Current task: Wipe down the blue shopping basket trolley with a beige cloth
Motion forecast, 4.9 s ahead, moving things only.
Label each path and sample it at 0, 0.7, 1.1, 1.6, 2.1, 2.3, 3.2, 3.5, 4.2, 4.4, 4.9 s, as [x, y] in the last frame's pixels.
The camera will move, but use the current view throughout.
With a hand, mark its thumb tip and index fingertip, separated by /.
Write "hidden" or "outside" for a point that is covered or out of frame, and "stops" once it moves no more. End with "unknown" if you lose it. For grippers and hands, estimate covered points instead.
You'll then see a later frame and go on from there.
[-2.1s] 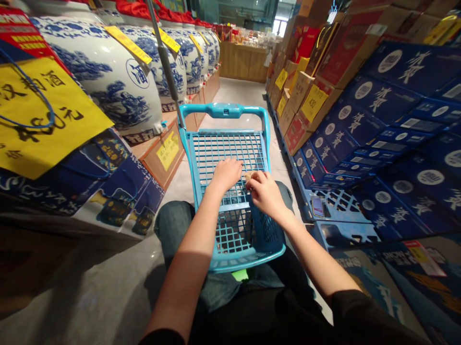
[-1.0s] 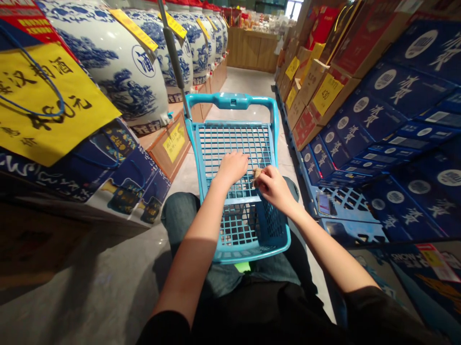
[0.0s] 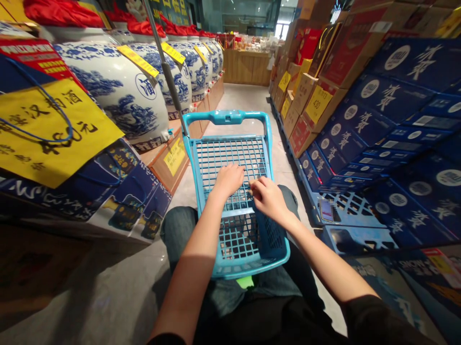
beige cloth: [251, 184] [248, 140] [246, 154] [247, 196] [246, 186] [248, 200] [262, 200] [246, 208] [263, 187] [260, 162] [263, 181]
right hand: [257, 193]/[250, 192] [249, 145]/[244, 143] [252, 162]/[243, 159] [259, 209]/[246, 208] [256, 199]/[244, 197] [263, 209]/[249, 208] [264, 214]/[253, 212] [256, 222]/[243, 218] [268, 193]/[259, 192] [264, 168]/[255, 167] [267, 191]/[257, 188]

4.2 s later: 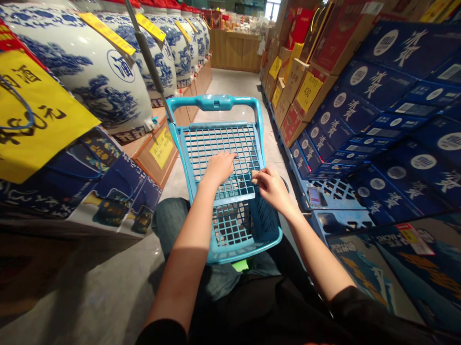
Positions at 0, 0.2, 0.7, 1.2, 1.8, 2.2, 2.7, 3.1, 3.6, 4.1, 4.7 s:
beige cloth: [255, 175] [252, 151] [255, 170] [249, 138] [255, 167] [252, 160] [250, 150] [252, 166] [248, 141] [252, 164] [249, 144]
right hand: [260, 182]/[252, 181] [256, 157]/[248, 156] [259, 180]/[250, 177] [254, 141]/[246, 142] [261, 179]/[252, 176] [259, 164]/[249, 161] [256, 155]/[247, 152] [260, 176]/[249, 171] [254, 146]/[246, 144] [258, 172]/[250, 169] [255, 151]/[248, 148]

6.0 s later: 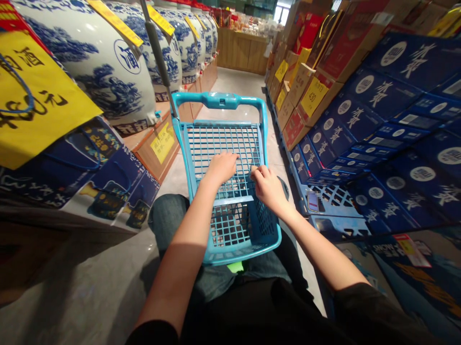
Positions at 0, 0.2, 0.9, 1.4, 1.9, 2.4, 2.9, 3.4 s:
beige cloth: [254, 171] [253, 176] [249, 156] [249, 167] [240, 125] [244, 162] [247, 170] [237, 127]
right hand: [261, 182]/[251, 177] [262, 187]/[251, 184] [255, 163]/[245, 160] [258, 178]/[246, 175] [244, 129]/[237, 129] [252, 172]/[243, 173] [255, 175]/[245, 175] [243, 130]/[236, 130]

